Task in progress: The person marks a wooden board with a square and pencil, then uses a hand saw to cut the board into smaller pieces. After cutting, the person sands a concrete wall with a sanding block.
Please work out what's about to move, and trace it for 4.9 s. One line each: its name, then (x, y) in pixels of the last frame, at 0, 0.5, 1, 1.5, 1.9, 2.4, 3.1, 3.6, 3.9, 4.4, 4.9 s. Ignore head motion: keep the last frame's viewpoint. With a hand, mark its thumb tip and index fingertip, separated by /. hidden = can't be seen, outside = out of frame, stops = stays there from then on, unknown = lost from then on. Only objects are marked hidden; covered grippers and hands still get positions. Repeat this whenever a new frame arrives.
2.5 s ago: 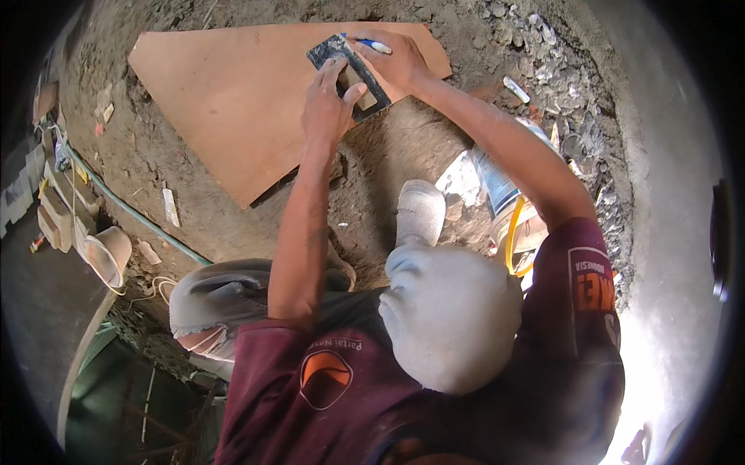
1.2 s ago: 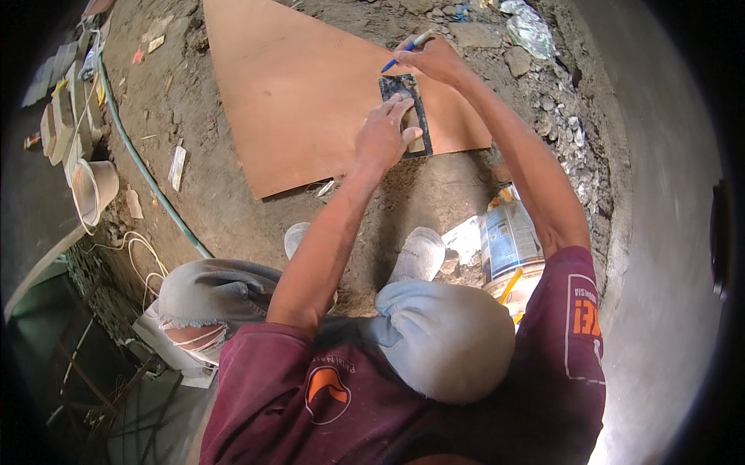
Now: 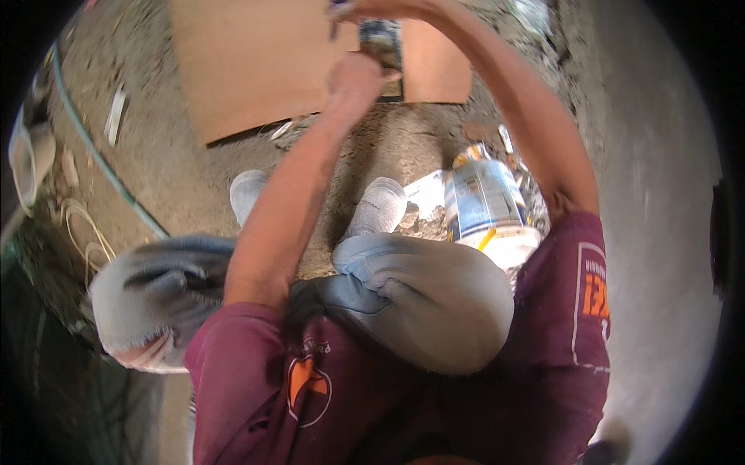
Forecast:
large plywood board: (279, 60) (279, 60) (279, 60) (279, 60) (279, 60) (279, 60) (326, 27) (308, 43) (348, 46) hidden hidden
black rectangular trowel with wooden handle: (383, 56) (388, 57) (394, 34) (382, 39) (397, 80) (392, 68) (441, 151) (436, 156) stops
blue and white pen: (335, 19) (379, 133) (352, 56) (347, 55) (375, 73) (408, 98) (430, 171) (411, 181) stops
left hand: (404, 83)/(375, 66) (397, 72)/(382, 57) (403, 66)/(400, 61) (404, 66)/(398, 57) (400, 72)/(397, 47) (391, 68)/(384, 48) outside (374, 2)/outside (382, 19)/outside unknown
right hand: (359, 18)/(352, 3) (387, 136)/(374, 118) (337, 70)/(341, 49) (343, 80)/(346, 43) (344, 121)/(354, 105) (393, 104)/(411, 105) (419, 170)/(437, 171) (388, 231)/(408, 213) (418, 314)/(419, 309) (438, 235)/(439, 229) (448, 203)/(451, 194)

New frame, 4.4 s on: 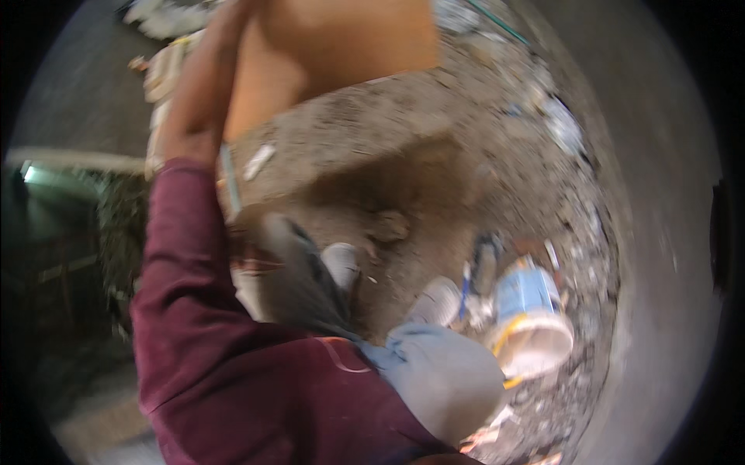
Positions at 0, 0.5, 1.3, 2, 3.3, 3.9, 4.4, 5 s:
large plywood board: (326, 49) (333, 14) (95, 89) hidden hidden hidden hidden outside
left hand: outside (234, 31)/(248, 39) (56, 174)/(79, 172) (81, 39)/(98, 36) unknown
right hand: (486, 354)/(489, 349) (498, 317)/(502, 310) unknown

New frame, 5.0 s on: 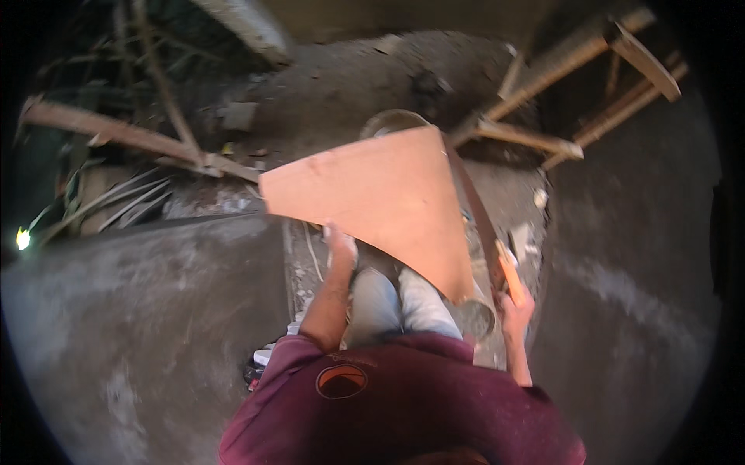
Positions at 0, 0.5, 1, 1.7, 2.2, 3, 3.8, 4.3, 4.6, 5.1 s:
large plywood board: (384, 198) (383, 177) (381, 123) (325, 96) (325, 96) (345, 114) (334, 117) stops
hand saw with orange handle: (485, 230) (472, 201) (438, 153) (358, 104) (363, 99) (366, 97) (333, 113) (334, 120) (331, 127) (330, 116)
left hand: (327, 218)/(332, 212) (329, 205)/(332, 203) (348, 161)/(353, 163) (346, 246)/(346, 249) (307, 254)/(315, 254) (346, 119)/(348, 123) stops
right hand: (503, 295)/(506, 295) (490, 265)/(490, 262) (440, 215)/(443, 213) (355, 139)/(359, 139) (352, 134)/(356, 135) (341, 130)/(347, 130) (330, 134)/(334, 135) (332, 140)/(336, 141) (323, 150)/(328, 149) (325, 141)/(329, 138)

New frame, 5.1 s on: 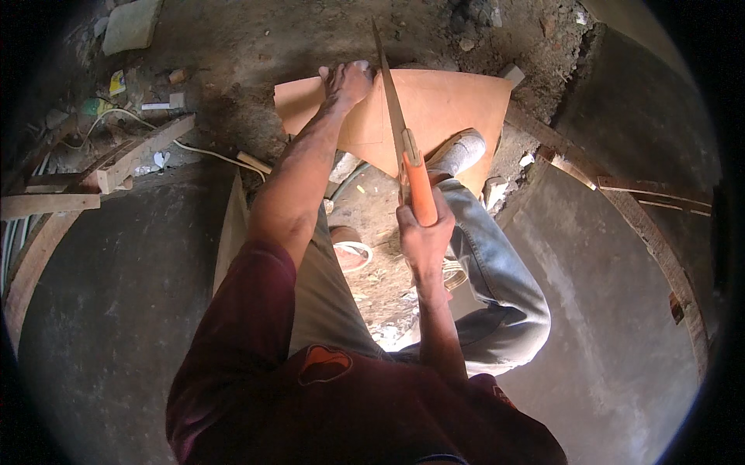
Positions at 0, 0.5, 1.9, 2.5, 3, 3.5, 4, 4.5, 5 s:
hand saw with orange handle: (399, 130) (399, 126) (397, 112) (399, 118) (407, 155) (410, 181) (415, 184) (403, 143) (404, 155)
right hand: (404, 216)/(413, 212) (403, 206)/(411, 200) (398, 177)/(406, 175) (402, 198)/(412, 192) (410, 231)/(416, 220) (411, 247)/(419, 232) (416, 247)/(422, 225) (405, 217)/(412, 204) (405, 220)/(414, 210)

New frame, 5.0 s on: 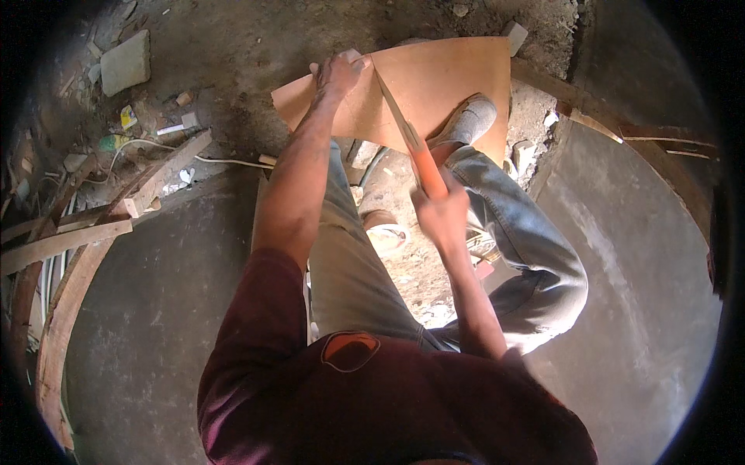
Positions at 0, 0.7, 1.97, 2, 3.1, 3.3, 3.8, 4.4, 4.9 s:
hand saw with orange handle: (407, 131) (413, 151) (409, 150) (407, 139) (409, 152) (433, 217) (435, 211) (438, 223) (414, 161)
right hand: (419, 196)/(427, 185) (427, 222)/(432, 208) (424, 212)/(427, 200) (421, 206)/(424, 192) (416, 206)/(423, 190) (445, 288)/(449, 259) (448, 283)/(453, 267) (450, 302)/(459, 294) (426, 208)/(431, 195)

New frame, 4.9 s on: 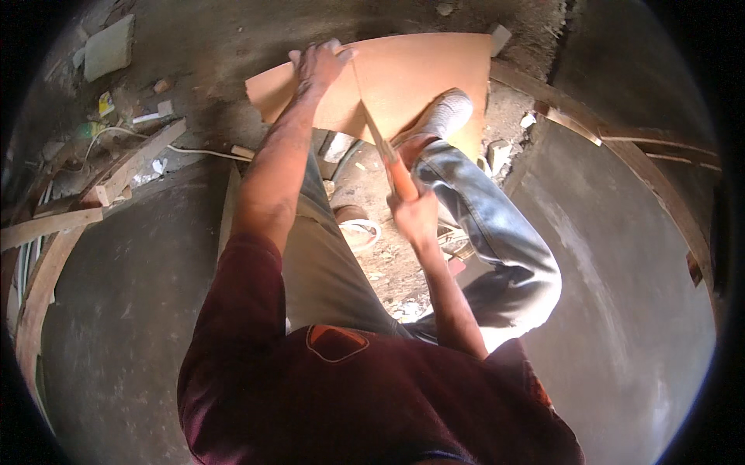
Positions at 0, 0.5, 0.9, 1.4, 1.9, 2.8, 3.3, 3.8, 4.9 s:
large plywood board: (390, 86) (393, 82) (393, 80) (396, 83) (396, 80) (425, 82) (433, 89) (543, 223) (581, 310)
small tapered plywood piece: hidden hidden hidden hidden hidden (267, 98) (313, 105) (434, 207) (555, 326)
hand saw with orange handle: (385, 151) (384, 152) (383, 147) (412, 218) (385, 177) (375, 207) (364, 212) (383, 232) (477, 342)
left hand: (352, 50)/(335, 45) (350, 52)/(334, 45) (351, 52)/(333, 46) (349, 51)/(332, 46) (349, 52)/(332, 48) (342, 38)/(318, 29) (352, 47)/(344, 39) (495, 205)/(509, 199) (614, 304)/(615, 290)
right hand: (396, 198)/(401, 186) (394, 197)/(400, 181) (395, 197)/(398, 179) (425, 287)/(437, 278) (386, 213)/(393, 201) (379, 235)/(381, 206) (362, 241)/(366, 224) (377, 250)/(378, 234) (464, 362)/(463, 351)

